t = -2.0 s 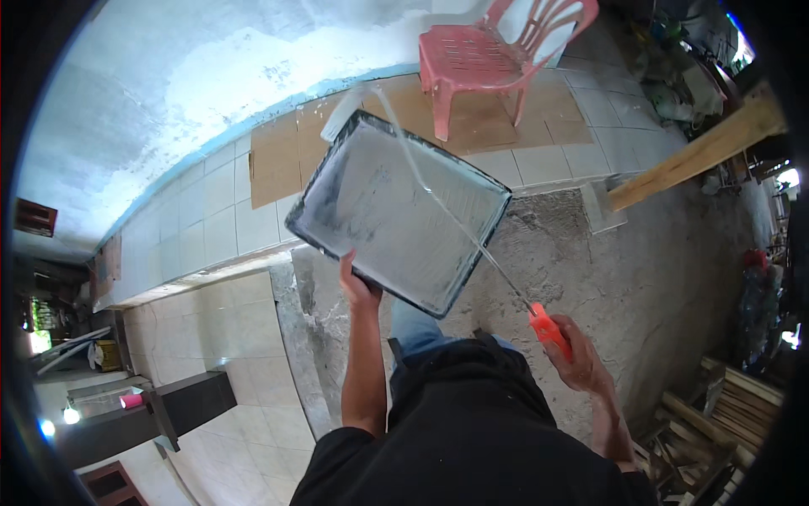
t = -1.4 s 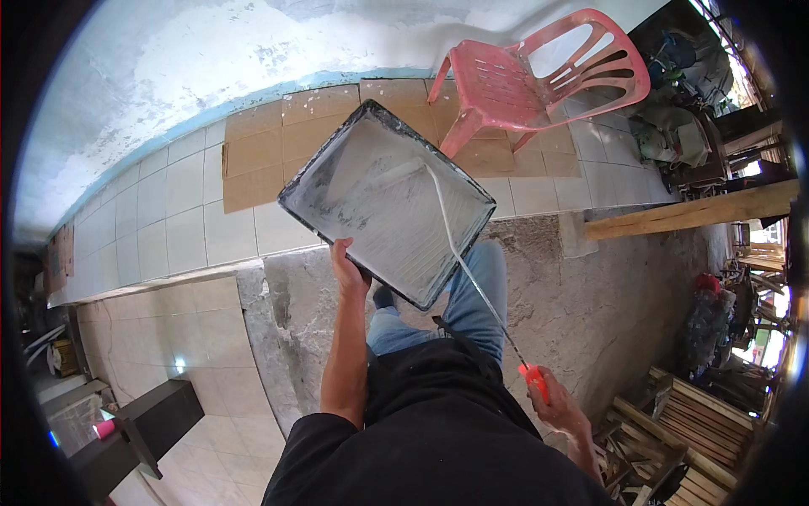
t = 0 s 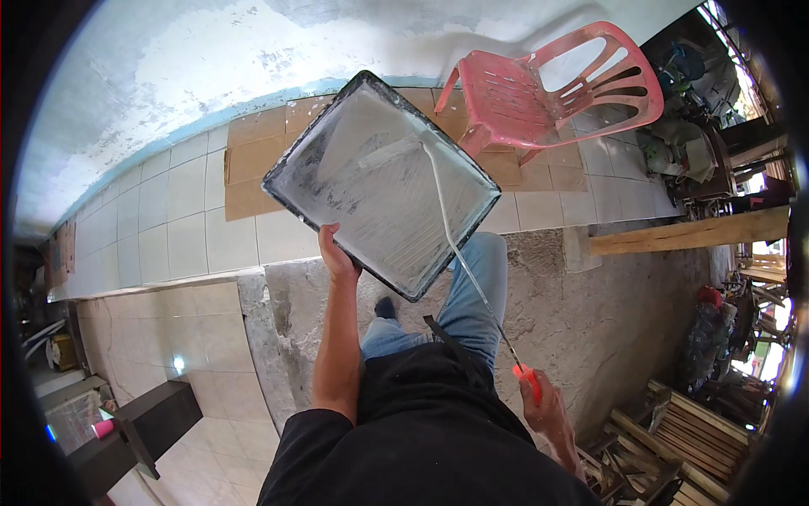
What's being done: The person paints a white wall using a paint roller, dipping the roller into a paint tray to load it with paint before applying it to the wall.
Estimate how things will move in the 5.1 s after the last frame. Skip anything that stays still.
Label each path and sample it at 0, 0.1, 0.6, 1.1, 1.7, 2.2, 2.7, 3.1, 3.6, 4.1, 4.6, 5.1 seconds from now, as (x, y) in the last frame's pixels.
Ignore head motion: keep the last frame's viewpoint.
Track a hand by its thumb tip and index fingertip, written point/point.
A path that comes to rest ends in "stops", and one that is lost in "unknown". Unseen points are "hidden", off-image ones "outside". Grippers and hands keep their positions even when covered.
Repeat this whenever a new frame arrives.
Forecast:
black paint tray: (383, 187) (380, 184) (372, 200) (371, 191) (377, 190) (379, 190) (369, 190) (364, 187) (367, 182) (368, 187) (371, 192) (371, 195)
long paint roller with orange handle: (460, 257) (462, 258) (454, 263) (453, 255) (459, 253) (463, 248) (454, 244) (450, 246) (443, 240) (467, 242) (489, 258) (516, 270)
left hand: (332, 226)/(340, 211) (329, 222)/(337, 209) (328, 220)/(331, 211) (325, 219)/(329, 209) (334, 219)/(336, 211) (332, 216)/(340, 216) (327, 219)/(332, 211) (321, 219)/(326, 212) (321, 216)/(327, 206) (317, 211)/(327, 199) (319, 212)/(331, 200) (323, 212)/(334, 202)
right hand: (526, 382)/(531, 375) (529, 384)/(534, 378) (525, 381)/(529, 373) (531, 372)/(533, 365) (532, 366)/(536, 360) (535, 361)/(537, 357) (528, 346)/(527, 353) (526, 349)/(529, 347) (512, 349)/(517, 346) (542, 354)/(547, 353) (579, 364)/(581, 367) (616, 368)/(619, 380)

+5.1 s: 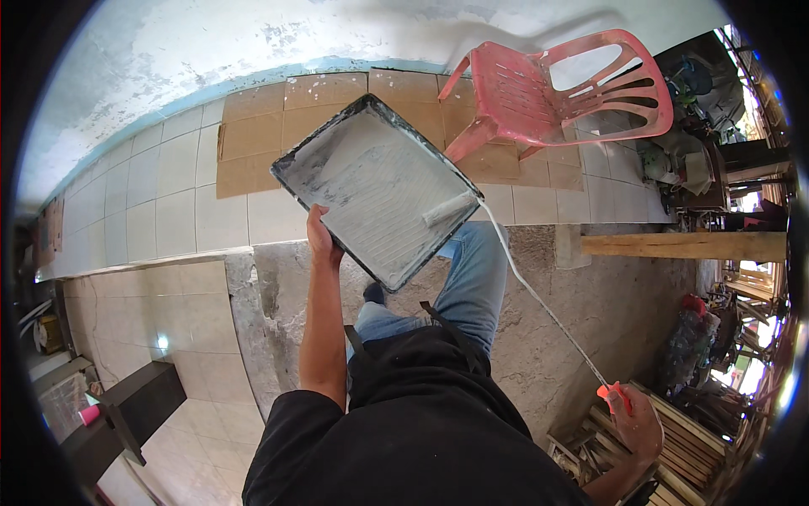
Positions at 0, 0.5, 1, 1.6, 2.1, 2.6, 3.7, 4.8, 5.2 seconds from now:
black paint tray: (378, 191) (374, 185) (367, 165) (368, 152) (359, 82) (356, 8) outside outside outside
long paint roller with orange handle: (526, 286) (506, 264) (466, 247) (455, 224) (430, 110) (447, 43) outside outside outside
left hand: (325, 207)/(337, 195) (328, 210)/(336, 198) (338, 206)/(331, 195) (331, 183)/(330, 174) (318, 109)/(323, 106) (296, 19)/(314, 27) outside outside/(277, 5) outside/(272, 7)
right hand: (613, 390)/(612, 399) (585, 369)/(583, 374) (524, 359)/(518, 370) (518, 343)/(514, 350) (535, 214)/(531, 228) (586, 167)/(575, 199) (571, 30)/(569, 38) (552, 45)/(552, 51) (552, 28)/(554, 34)

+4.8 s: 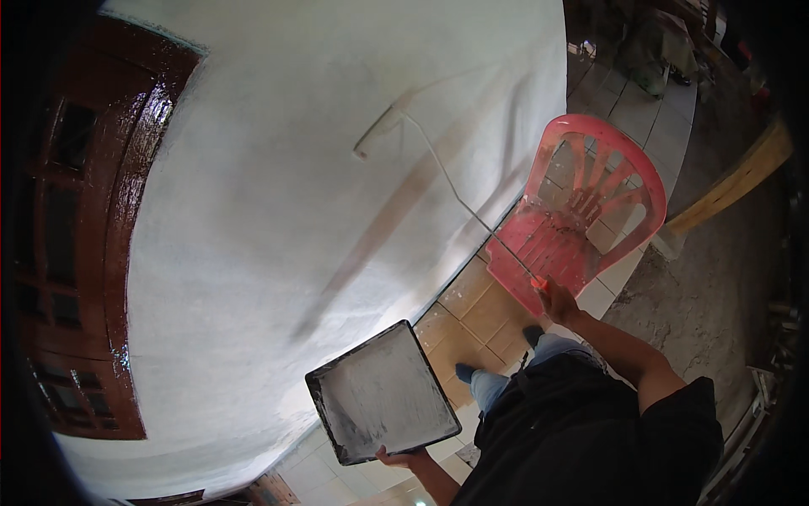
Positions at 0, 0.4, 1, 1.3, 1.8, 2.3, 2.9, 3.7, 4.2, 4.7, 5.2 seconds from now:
long paint roller with orange handle: (460, 201) (441, 178) (455, 196) (420, 151) (421, 147) (418, 138) (411, 123) (443, 190) (450, 201) (450, 187) (451, 184)
right hand: (533, 286)/(536, 275) (520, 275)/(525, 264) (528, 284)/(532, 276) (523, 275)/(526, 265) (510, 279)/(515, 270) (505, 269)/(510, 263) (499, 266)/(504, 257) (511, 288)/(513, 280) (514, 291)/(515, 283) (523, 282)/(526, 272) (524, 287)/(526, 278)

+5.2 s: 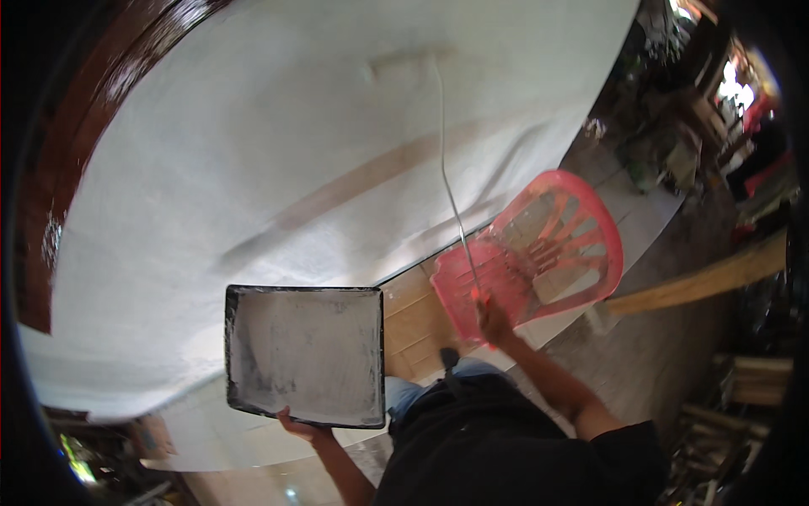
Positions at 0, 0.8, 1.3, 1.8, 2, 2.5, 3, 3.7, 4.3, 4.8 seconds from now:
black paint tray: (306, 355) (306, 363) (307, 364) (316, 358) (313, 357) (317, 352) (311, 355) (305, 355) (323, 354) (327, 357)
long paint roller with orange handle: (446, 183) (443, 176) (442, 221) (440, 230) (398, 264) (374, 302) (400, 296) (419, 313) (430, 318) (414, 325)
left hand: (283, 410)/(286, 388) (287, 416)/(289, 395) (287, 416)/(293, 396) (293, 410)/(293, 388) (296, 406)/(296, 384) (309, 401)/(306, 385) (304, 403)/(302, 385) (297, 402)/(297, 383) (313, 395)/(312, 379) (321, 393)/(324, 384)
right hand: (477, 301)/(480, 295) (477, 289)/(479, 284) (476, 318)/(478, 320) (524, 339)/(523, 348) (523, 349)/(527, 351) (512, 353)/(523, 346) (536, 341)/(546, 338) (560, 351)/(573, 355) (569, 342)/(592, 342) (532, 358)/(555, 349)

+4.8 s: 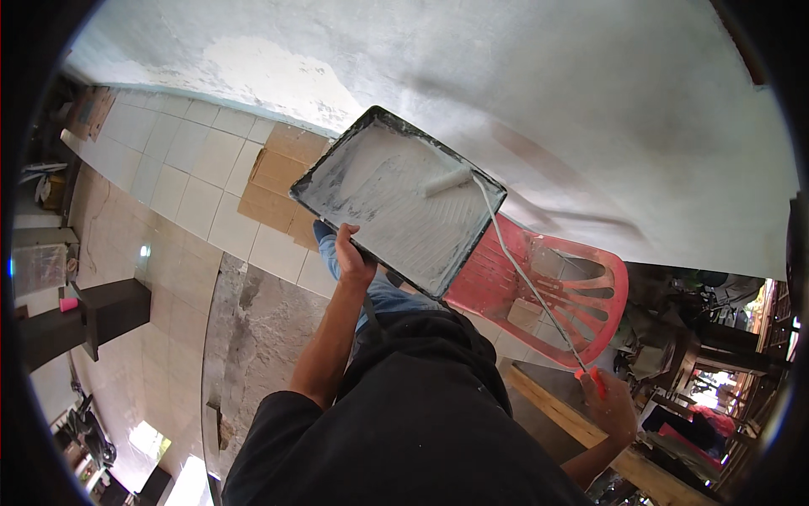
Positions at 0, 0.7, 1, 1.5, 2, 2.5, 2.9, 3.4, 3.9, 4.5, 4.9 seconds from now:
black paint tray: (398, 202) (397, 186) (397, 193) (400, 198) (400, 200) (400, 200) (399, 202) (399, 201) (397, 201) (400, 203) (407, 202)
long paint roller with orange handle: (520, 271) (502, 260) (518, 281) (449, 257) (439, 252) (437, 255) (437, 256) (435, 258) (436, 262) (441, 268) (445, 268)
right hand: (587, 375)/(588, 380) (564, 377)/(566, 372) (585, 389)/(584, 386) (549, 367)/(550, 358) (535, 358)/(537, 347) (531, 357)/(532, 349) (532, 361)/(531, 355) (528, 366)/(529, 356) (525, 368)/(525, 360) (528, 378)/(531, 376) (527, 379)/(525, 378)

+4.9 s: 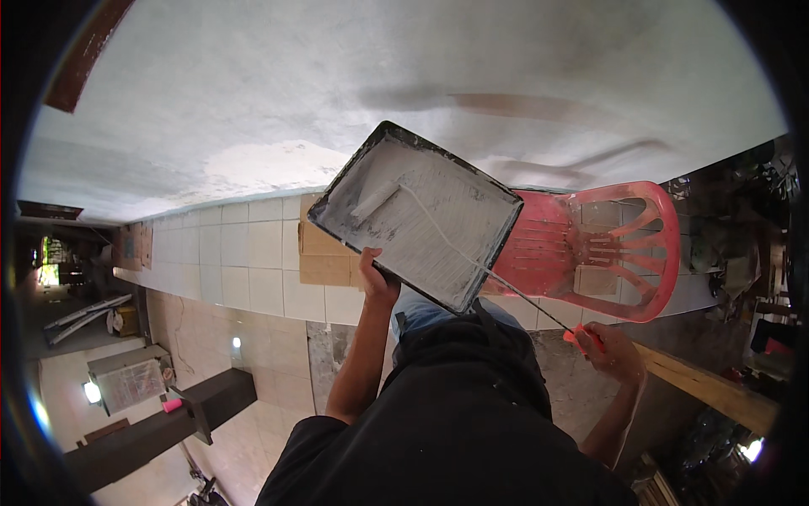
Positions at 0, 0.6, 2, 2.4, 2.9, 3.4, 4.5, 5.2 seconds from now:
black paint tray: (416, 216) (418, 207) (395, 207) (391, 203) (393, 202) (395, 202) (384, 203) (379, 202)
long paint roller with orange handle: (466, 258) (526, 198) (588, 119) (608, 92) (605, 102) (607, 94) (592, 100) (578, 141)
left hand: (379, 249)/(389, 237) (370, 247)/(378, 226) (348, 246)/(354, 227) (343, 243)/(351, 225) (346, 243)/(352, 223) (347, 242)/(353, 224) (337, 247)/(343, 228) (334, 249)/(341, 228)
right hand: (580, 336)/(583, 336) (586, 336)/(589, 338) (565, 234)/(566, 235) (577, 214)/(576, 217) (580, 221)/(581, 222) (586, 219)/(589, 220) (577, 227)/(579, 229) (566, 254)/(561, 252)

